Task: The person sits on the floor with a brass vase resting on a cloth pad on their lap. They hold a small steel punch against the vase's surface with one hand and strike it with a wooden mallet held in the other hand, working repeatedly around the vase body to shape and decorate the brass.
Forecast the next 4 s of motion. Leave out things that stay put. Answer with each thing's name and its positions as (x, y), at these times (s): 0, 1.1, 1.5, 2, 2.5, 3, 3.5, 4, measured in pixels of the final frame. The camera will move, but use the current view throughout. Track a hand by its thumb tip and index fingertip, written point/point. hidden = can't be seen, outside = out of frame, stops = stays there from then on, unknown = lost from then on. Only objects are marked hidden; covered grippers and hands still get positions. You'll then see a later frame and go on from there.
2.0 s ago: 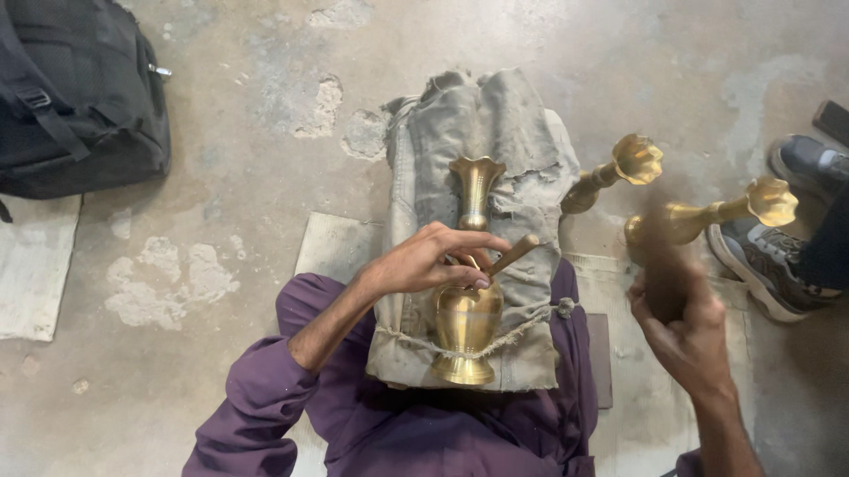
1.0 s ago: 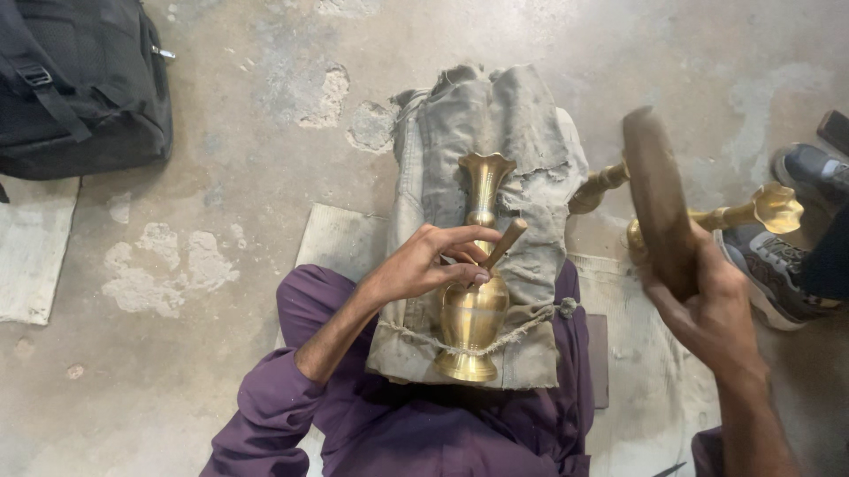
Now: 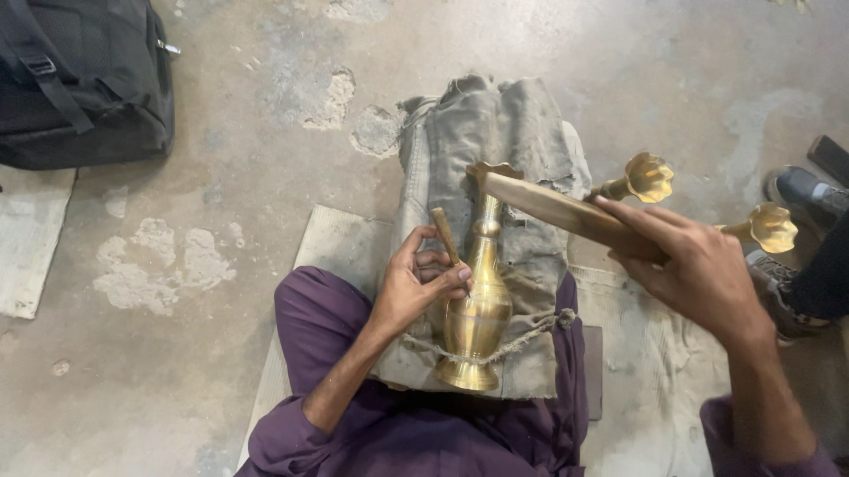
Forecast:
wooden mallet stick: (597, 225) (615, 205) (599, 185) (554, 164) (586, 161) (594, 170) (580, 165) (575, 153)
left hand: (461, 268)/(447, 236) (467, 270)/(442, 246) (463, 266)/(439, 254) (463, 267)/(440, 250) (462, 266)/(438, 249) (467, 267)/(445, 240) (469, 264)/(449, 233) (471, 264)/(450, 233)
right hand: (616, 261)/(604, 205) (629, 211)/(569, 186) (603, 187)/(545, 164) (551, 153)/(482, 145) (567, 157)/(495, 151) (588, 154)/(516, 144) (584, 161)/(512, 149) (604, 176)/(546, 127)

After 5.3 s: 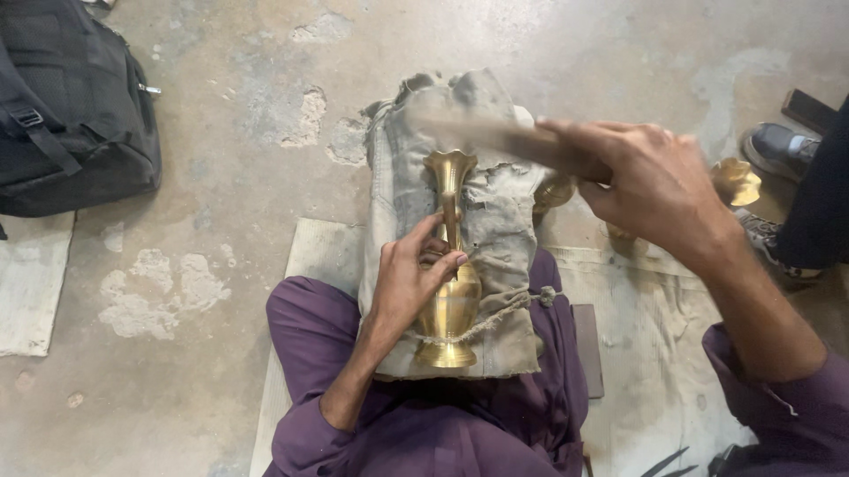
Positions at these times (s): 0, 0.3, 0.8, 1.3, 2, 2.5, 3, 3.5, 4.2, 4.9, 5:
wooden mallet stick: (564, 152) (564, 158) (556, 156) (559, 158) (571, 171) (567, 173) (567, 172) (579, 171) (580, 210) (596, 212) (590, 206)
small steel punch: (452, 232) (453, 231) (456, 229) (457, 229) (461, 233) (460, 230) (462, 233) (467, 236) (470, 245) (471, 249) (474, 253)
left hand: (464, 255)/(447, 214) (466, 255)/(447, 211) (464, 256)/(450, 211) (466, 258)/(453, 211) (470, 261)/(457, 213) (468, 260)/(456, 212) (468, 260)/(456, 212) (470, 263)/(464, 214) (470, 268)/(471, 223) (470, 273)/(473, 227) (470, 274)/(476, 229)
right hand: (596, 180)/(547, 143) (588, 190)/(549, 155) (585, 195)/(550, 140) (601, 208)/(559, 155) (598, 227)/(570, 170) (596, 226)/(570, 169) (593, 221)/(565, 163) (596, 228)/(582, 167) (601, 247)/(592, 190) (608, 252)/(617, 195) (604, 257)/(609, 202)

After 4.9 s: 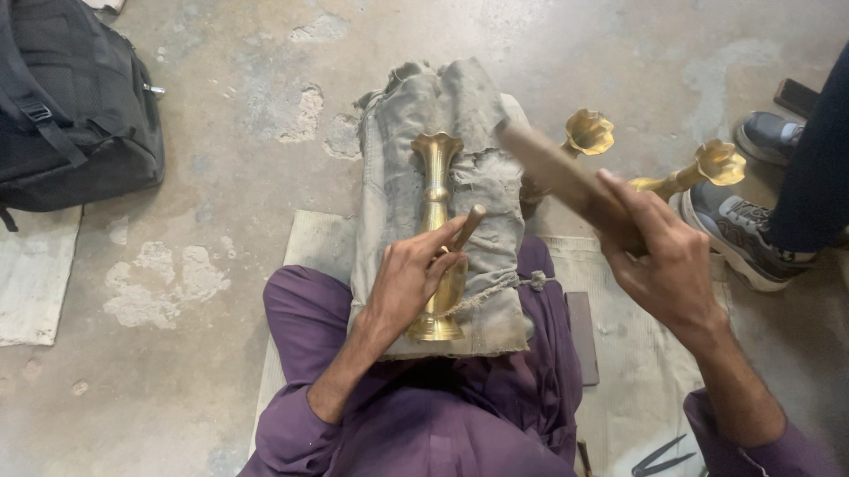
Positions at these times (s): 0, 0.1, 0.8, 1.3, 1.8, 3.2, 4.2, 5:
wooden mallet stick: (584, 195) (577, 189) (593, 208) (577, 211) (563, 221) (575, 231) (578, 265) (579, 263)
small steel punch: (463, 235) (466, 238) (465, 238) (462, 238) (459, 242) (450, 254) (472, 250) (490, 255)
left hand: (462, 259)/(464, 213) (462, 259)/(467, 215) (462, 263)/(466, 220) (459, 262)/(459, 218) (461, 267)/(456, 224) (458, 273)/(447, 235) (461, 273)/(474, 232) (471, 281)/(491, 239)
right hand: (597, 235)/(603, 177) (594, 240)/(595, 184) (588, 236)/(585, 190) (593, 238)/(585, 192) (595, 245)/(589, 193) (602, 244)/(586, 206) (540, 324)/(552, 308) (569, 306)/(589, 292)

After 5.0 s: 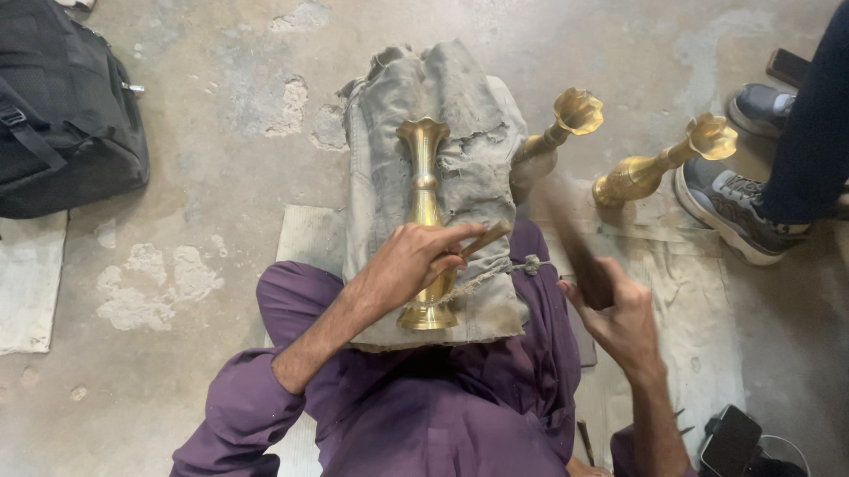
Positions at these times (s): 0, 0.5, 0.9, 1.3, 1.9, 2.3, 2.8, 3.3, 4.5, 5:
wooden mallet stick: (573, 245) (576, 261) (608, 256) (560, 262) (611, 266) (561, 276) (565, 281) (575, 284) (568, 256) (574, 257)
small steel punch: (483, 241) (487, 243) (487, 247) (487, 253) (488, 258) (488, 265) (486, 273) (484, 275) (453, 257) (460, 255)
left hand: (465, 268)/(484, 225) (466, 268)/(487, 228) (464, 268)/(489, 231) (463, 271)/(491, 236) (461, 278)/(491, 243) (459, 282)/(492, 254) (456, 286)/(489, 257) (455, 290)/(485, 263) (444, 274)/(454, 237) (445, 278)/(458, 239)
right hand: (564, 288)/(584, 273) (572, 287)/(590, 266) (567, 290)/(586, 275) (570, 294)/(590, 277) (570, 298)/(588, 283) (574, 303)/(592, 286) (581, 308)/(598, 294) (592, 315)/(603, 295) (592, 262)/(581, 219) (596, 263)/(584, 223)

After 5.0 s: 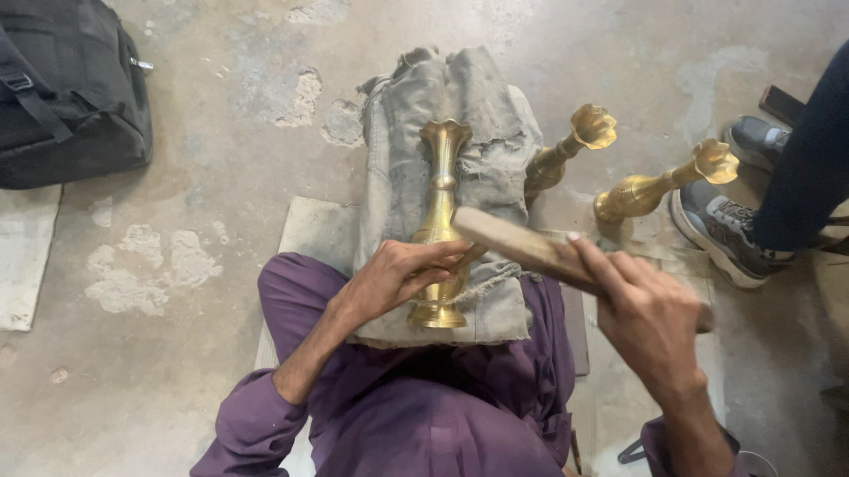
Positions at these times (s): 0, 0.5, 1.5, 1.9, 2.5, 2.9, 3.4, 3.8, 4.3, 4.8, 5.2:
wooden mallet stick: (577, 268) (575, 272) (602, 256) (592, 273) (572, 270) (527, 280) (463, 285) (478, 275) (602, 280) (531, 273) (448, 311)
small steel punch: (467, 258) (464, 268) (464, 267) (454, 268) (439, 269) (372, 265) (411, 308) (413, 322) (352, 271) (372, 267) (364, 271)
left hand: (450, 281)/(467, 243) (447, 283)/(467, 252) (442, 288)/(457, 259) (439, 287)/(449, 262) (434, 286)/(440, 258) (391, 281)/(373, 258) (412, 319)/(416, 301) (410, 328)/(412, 304) (356, 263)/(357, 248) (390, 281)/(382, 256) (385, 284)/(366, 254)
right hand: (598, 276)/(590, 235) (600, 279)/(595, 240) (605, 283)/(596, 247) (613, 274)/(592, 244) (597, 277)/(589, 238) (533, 312)/(537, 281) (467, 320)/(483, 290) (468, 320)/(481, 293) (513, 299)/(535, 287) (490, 326)/(501, 317) (471, 330)/(482, 315)

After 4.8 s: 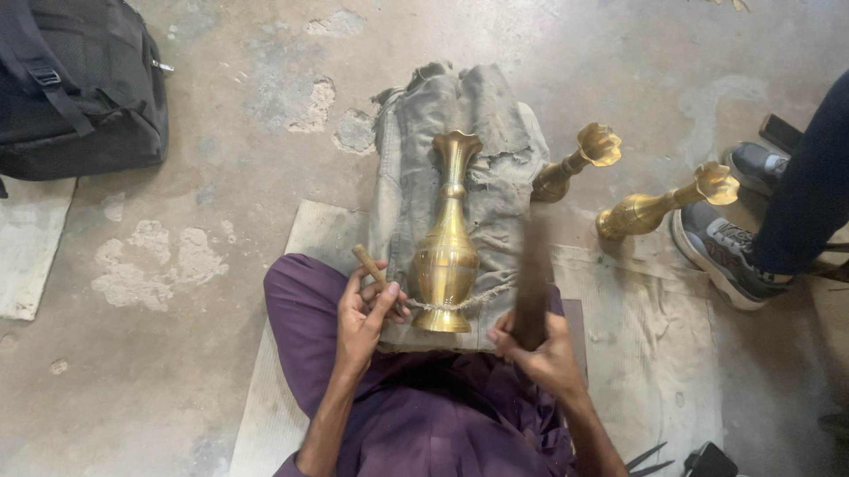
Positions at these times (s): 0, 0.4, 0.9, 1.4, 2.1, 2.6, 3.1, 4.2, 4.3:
wooden mallet stick: (533, 285) (449, 320) (504, 278) (590, 281) (561, 241) (539, 198) (517, 194) (582, 233) (575, 228)
small steel punch: (375, 273) (368, 276) (390, 251) (422, 237) (432, 240) (428, 244) (422, 246) (423, 261) (421, 260)
left hand: (393, 287)/(386, 263) (388, 290)/(370, 260) (405, 270)/(374, 229) (436, 259)/(412, 214) (444, 262)/(430, 222) (442, 263)/(425, 227) (440, 265)/(419, 233) (441, 273)/(421, 246) (440, 273)/(420, 245)
right hand: (490, 337)/(502, 327) (471, 339)/(483, 325) (488, 335)/(496, 309) (514, 308)/(523, 299) (572, 255)/(552, 218) (570, 218)/(536, 180) (548, 217)/(518, 175) (559, 235)/(521, 195) (553, 232)/(516, 192)

